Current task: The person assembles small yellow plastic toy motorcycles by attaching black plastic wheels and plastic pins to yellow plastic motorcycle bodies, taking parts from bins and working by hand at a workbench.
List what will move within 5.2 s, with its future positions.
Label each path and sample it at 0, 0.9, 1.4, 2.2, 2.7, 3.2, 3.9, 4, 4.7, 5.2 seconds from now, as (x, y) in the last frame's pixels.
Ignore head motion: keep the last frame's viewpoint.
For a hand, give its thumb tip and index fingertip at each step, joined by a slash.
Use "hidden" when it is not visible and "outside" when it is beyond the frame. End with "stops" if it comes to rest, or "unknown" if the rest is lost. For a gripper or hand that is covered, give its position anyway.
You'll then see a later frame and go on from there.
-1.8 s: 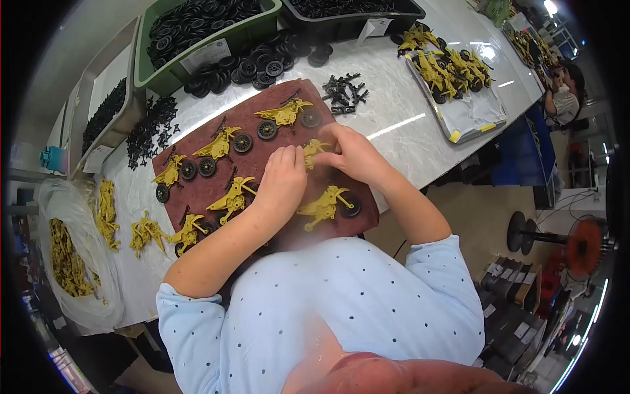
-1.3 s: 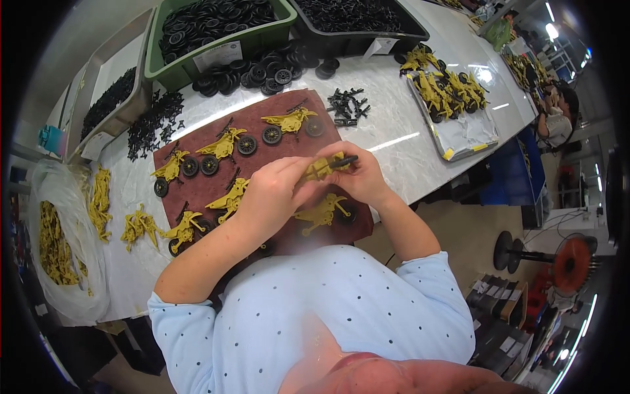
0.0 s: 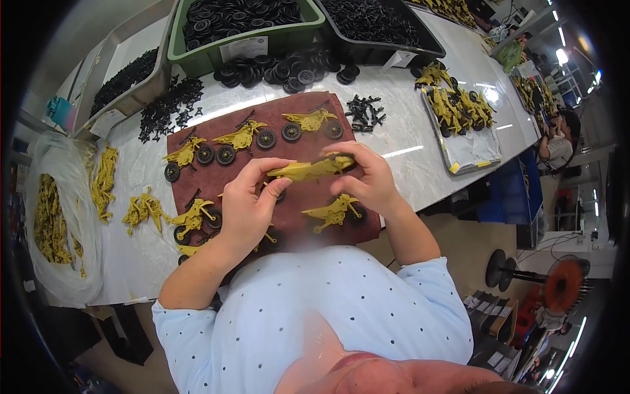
yellow toy motorcycle: (311, 168) (301, 175) (297, 184) (304, 156) (285, 184) (305, 182) (308, 174) stops
yellow motorcycle body half: hidden hidden hidden hidden hidden (126, 217) (126, 213) (120, 199) (181, 157) (177, 158)
left hand: (285, 181)/(284, 162) (284, 195)/(289, 172) (272, 195)/(278, 182) (245, 204)/(242, 180) (271, 213)/(273, 193) (290, 221)/(292, 200) (130, 230)/(119, 208) (125, 220)/(115, 198) (188, 165)/(187, 152) (187, 167)/(182, 153)
right hand: (336, 172)/(327, 149) (316, 154)/(304, 175) (312, 163)/(289, 178) (316, 147)/(310, 155) (294, 159)/(296, 189) (298, 168)/(290, 173) (288, 143)/(305, 134) (245, 146)/(257, 134) (206, 152)/(197, 141) (200, 153)/(191, 144)

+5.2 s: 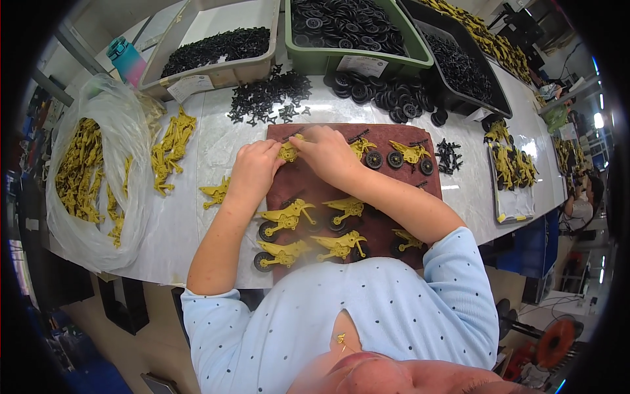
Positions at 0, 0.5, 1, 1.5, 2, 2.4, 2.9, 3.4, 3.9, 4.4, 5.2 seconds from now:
yellow toy motorcycle: (287, 152) (292, 152) (296, 151) (302, 141) (297, 153) (286, 173) (302, 170) stops
yellow motorcycle body half: (287, 152) (291, 152) (296, 151) (302, 142) (296, 153) hidden hidden hidden hidden hidden hidden
yellow motorcycle body half: (216, 193) (216, 193) (216, 193) (216, 193) (216, 193) (218, 188) (274, 151) (356, 148) (356, 148) (354, 149) (354, 143)
left hand: (283, 162)/(281, 146) (286, 164)/(287, 146) (293, 159)/(294, 141) (292, 154)/(287, 140) (295, 164)/(289, 145) (220, 205)/(219, 179) (261, 174)/(262, 150) (343, 162)/(343, 147) (344, 159)/(345, 148) (345, 154)/(344, 146) (340, 152)/(342, 141)
right hand: (301, 152)/(292, 140) (301, 156)/(293, 141) (307, 155)/(301, 144) (309, 148)/(308, 125) (312, 155)/(305, 141) (319, 161)/(292, 159) (328, 127)/(320, 112) (358, 142)/(365, 135) (356, 153)/(365, 138) (367, 163)/(358, 145) (359, 150)/(359, 140)

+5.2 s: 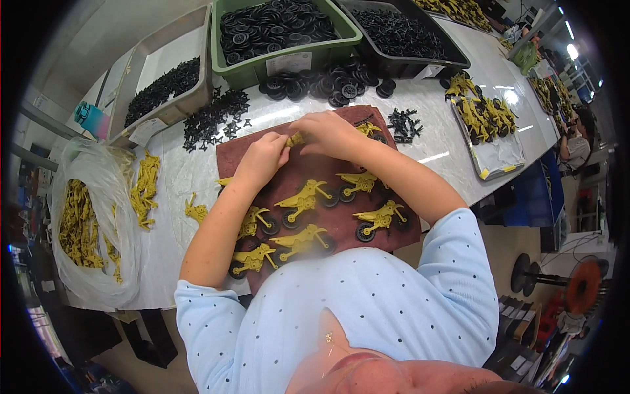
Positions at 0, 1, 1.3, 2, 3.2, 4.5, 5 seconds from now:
yellow motorcycle body half: (196, 212) (196, 212) (196, 212) (196, 212) (199, 214) (387, 111) (372, 127)
left hand: (287, 151)/(286, 140) (285, 164)/(285, 139) (293, 174)/(287, 144) (280, 159)/(285, 133) (197, 212)/(198, 188) (356, 135)/(372, 97) (348, 139)/(353, 124)
right hand: (304, 144)/(301, 135) (319, 141)/(307, 135) (316, 145)/(308, 125) (306, 149)/(305, 127) (325, 129)/(324, 115) (372, 116)/(370, 106) (368, 130)/(371, 116)

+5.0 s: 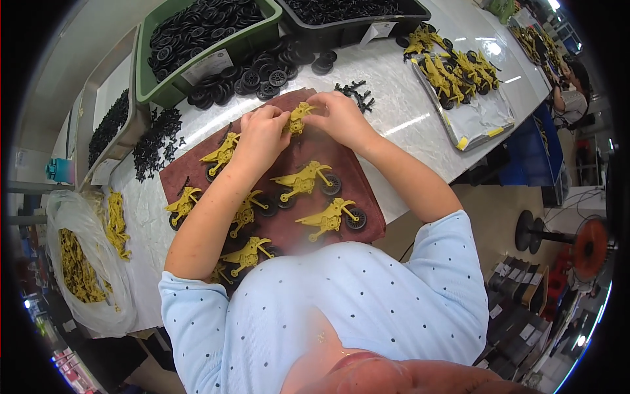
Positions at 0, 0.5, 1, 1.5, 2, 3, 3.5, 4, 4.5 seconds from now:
yellow toy motorcycle: (298, 119) (296, 123) (296, 125) (292, 122) (288, 118) (284, 111) (285, 111) (288, 116) (299, 127)
yellow motorcycle body half: (298, 119) (296, 123) (295, 125) (291, 122) (287, 118) (283, 110) (284, 111) (287, 116) (298, 128)
left hand: (285, 134)/(288, 115) (281, 139)/(286, 119) (289, 141)/(290, 117) (284, 132)/(283, 116) (284, 126)/(281, 118) (284, 120)/(282, 113) (286, 120)/(281, 115) (287, 122)/(282, 120) (287, 143)/(283, 126)
right hand: (306, 118)/(310, 101) (304, 125)/(308, 110) (308, 137)/(300, 114) (305, 121)/(298, 114) (298, 123)/(292, 111) (292, 113)/(293, 107) (294, 117)/(293, 109) (294, 115)/(295, 111) (319, 122)/(323, 112)

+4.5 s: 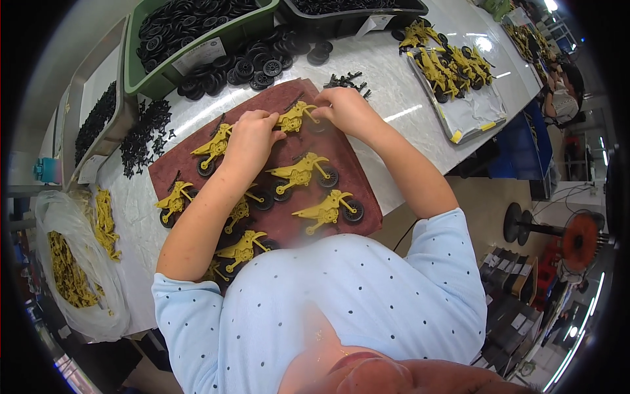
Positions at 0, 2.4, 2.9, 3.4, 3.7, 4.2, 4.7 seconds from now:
yellow toy motorcycle: (300, 172) (342, 184) (495, 114) (492, 93) (494, 88) (495, 89) (500, 94)
yellow toy motorcycle: (293, 118) (338, 182) (495, 114) (492, 93) (494, 88) (495, 89) (500, 94)
yellow toy motorcycle: (327, 210) (344, 185) (495, 114) (492, 93) (493, 88) (495, 89) (500, 94)
left hand: (281, 134)/(277, 117) (322, 211)/(334, 171) (328, 183)/(335, 129) (222, 194)/(213, 169) (225, 191)/(216, 168) (221, 202)/(214, 180) (189, 198)/(188, 179)
right hand: (314, 113)/(318, 102) (342, 212)/(340, 170) (497, 121)/(499, 112) (492, 93)/(495, 96) (494, 86)/(493, 88) (490, 86)/(513, 109) (399, 86)/(398, 64)

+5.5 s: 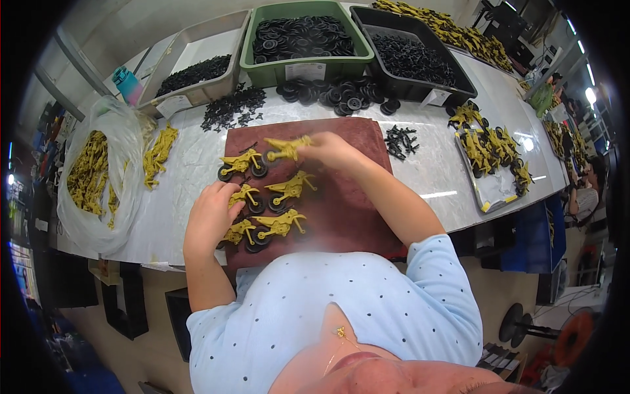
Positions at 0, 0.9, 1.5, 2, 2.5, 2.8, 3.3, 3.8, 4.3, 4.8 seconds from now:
yellow toy motorcycle: (241, 163) (241, 163) (241, 163) (241, 163) (241, 163) (241, 163) (241, 163) (243, 163) (233, 189) (213, 177)
yellow toy motorcycle: (288, 149) (321, 192) (415, 156) (524, 176) (517, 175) stops
yellow toy motorcycle: (290, 188) (321, 194) (412, 158) (523, 177) (517, 175) stops
yellow toy motorcycle: (281, 224) (320, 198) (415, 161) (524, 176) (517, 175) stops
yellow toy motorcycle: (239, 198) (239, 198) (239, 198) (239, 198) (239, 198) (239, 198) (239, 198) (239, 198) (231, 197) (210, 186)
left hand: (242, 207)/(238, 191) (304, 202)/(311, 174) (306, 192)/(308, 155) (274, 159)/(281, 137) (282, 154)/(290, 140) (281, 161)/(287, 147) (249, 177)/(253, 164) (233, 171)/(237, 148) (223, 209)/(228, 175) (210, 205)/(210, 163)
right hand: (296, 157)/(305, 156) (343, 178)/(329, 178) (420, 176)/(423, 153) (517, 179)/(527, 185) (507, 176)/(523, 187) (507, 175)/(525, 188) (513, 171)/(534, 185) (308, 177)/(299, 160) (268, 199)/(263, 188) (261, 208)/(263, 187)

